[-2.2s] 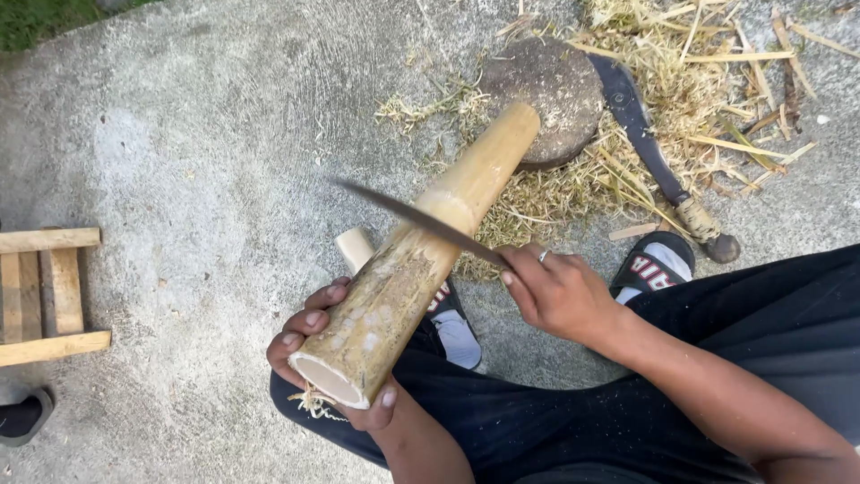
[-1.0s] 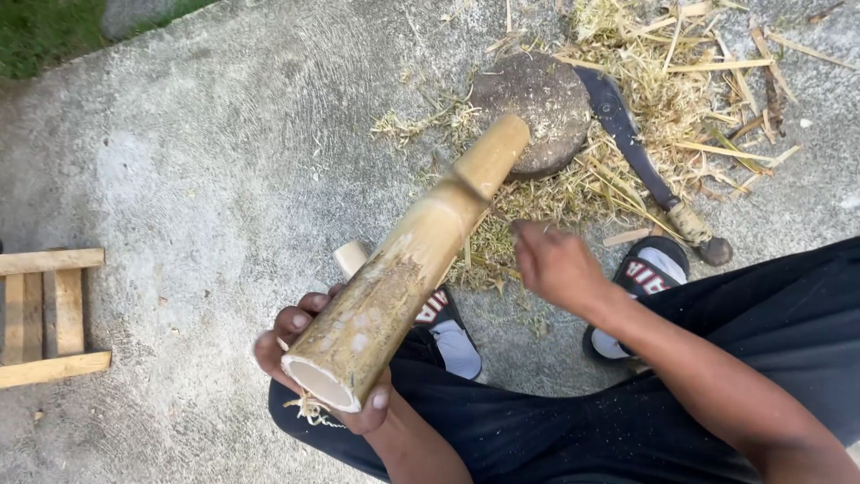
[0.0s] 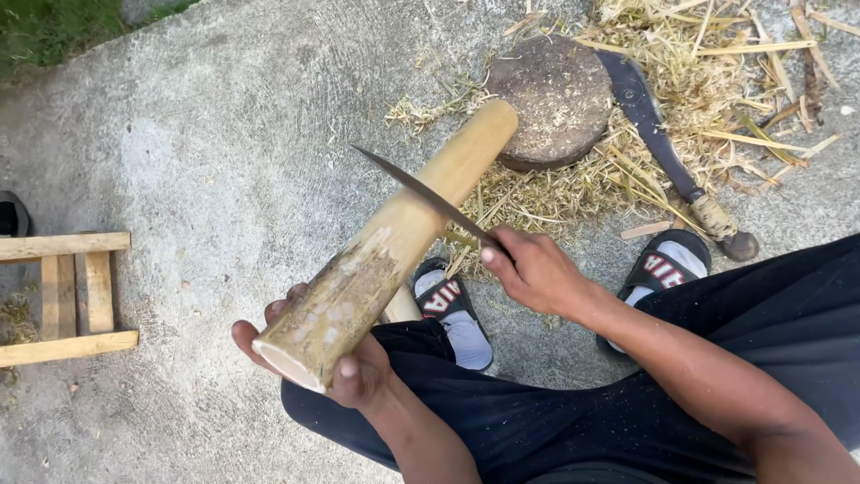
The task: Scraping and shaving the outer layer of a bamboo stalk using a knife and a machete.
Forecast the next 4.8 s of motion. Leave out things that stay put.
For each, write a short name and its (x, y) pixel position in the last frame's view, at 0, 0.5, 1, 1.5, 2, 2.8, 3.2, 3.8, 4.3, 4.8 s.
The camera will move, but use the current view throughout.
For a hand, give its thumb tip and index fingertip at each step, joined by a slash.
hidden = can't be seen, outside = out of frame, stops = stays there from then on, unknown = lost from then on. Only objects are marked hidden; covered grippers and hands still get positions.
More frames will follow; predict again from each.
long partly scraped bamboo stalk: (392, 242) (406, 248) (411, 241) (406, 250) (408, 246) (410, 255) (411, 253) (406, 252) (405, 257) (413, 256)
slim knife with wooden handle: (454, 218) (442, 227) (471, 189) (436, 243) (466, 198) (473, 196) (474, 199) (460, 211) (472, 202) (433, 263)
left hand: (349, 361)/(241, 335) (378, 366)/(277, 339) (380, 363)/(286, 338) (380, 364)/(278, 339) (383, 367)/(282, 338) (391, 372)/(292, 338) (393, 370)/(292, 335) (380, 371)/(287, 331) (376, 371)/(286, 331) (388, 371)/(292, 336)
right hand: (483, 254)/(491, 257) (484, 244)/(492, 263) (495, 234)/(506, 253) (491, 250)/(505, 268) (495, 237)/(505, 256) (499, 232)/(513, 256) (504, 229)/(517, 252) (494, 247)/(509, 261) (504, 237)/(516, 260) (493, 261)/(507, 280)

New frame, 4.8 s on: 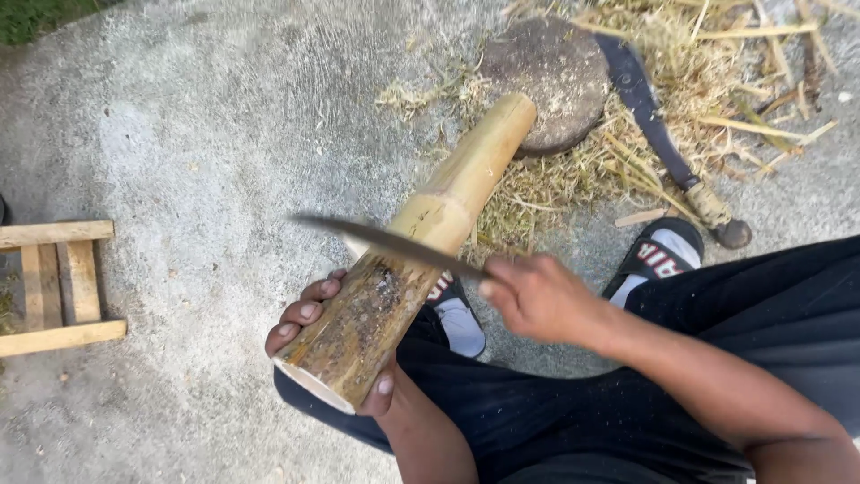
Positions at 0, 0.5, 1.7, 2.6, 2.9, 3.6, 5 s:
slim knife with wooden handle: (430, 257) (496, 184) (446, 230) (472, 201) (458, 229) (446, 249) (438, 256)
left hand: (386, 368)/(287, 333) (387, 375)/(293, 330) (383, 366)/(291, 317) (394, 381)/(305, 328) (392, 376)/(305, 324) (394, 374)/(304, 318) (396, 391)/(311, 336)
right hand: (492, 254)/(505, 274) (513, 224)/(526, 245) (489, 259)/(503, 276) (503, 236)/(519, 255) (507, 247)/(524, 267) (502, 255)/(518, 273) (501, 261)/(520, 280)

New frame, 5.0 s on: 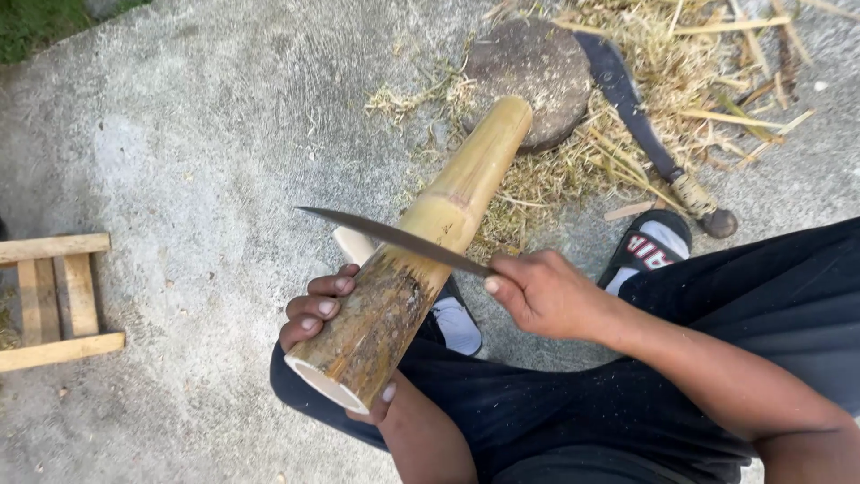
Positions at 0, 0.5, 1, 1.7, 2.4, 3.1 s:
long partly scraped bamboo stalk: (415, 251) (419, 251) (424, 58) (453, 38) (422, 57) (428, 157)
slim knife with wooden handle: (433, 251) (510, 166) (561, 159) (542, 158) (539, 154) (544, 145)
left hand: (391, 376)/(308, 322) (397, 373)/(312, 313) (485, 75)/(423, 43) (518, 60)/(429, 27) (503, 93)/(453, 56) (392, 127)/(459, 119)
right hand: (494, 254)/(513, 273) (533, 199)/(542, 229) (562, 169)/(556, 196) (549, 170)/(546, 191) (548, 174)/(544, 193) (544, 161)/(541, 175)

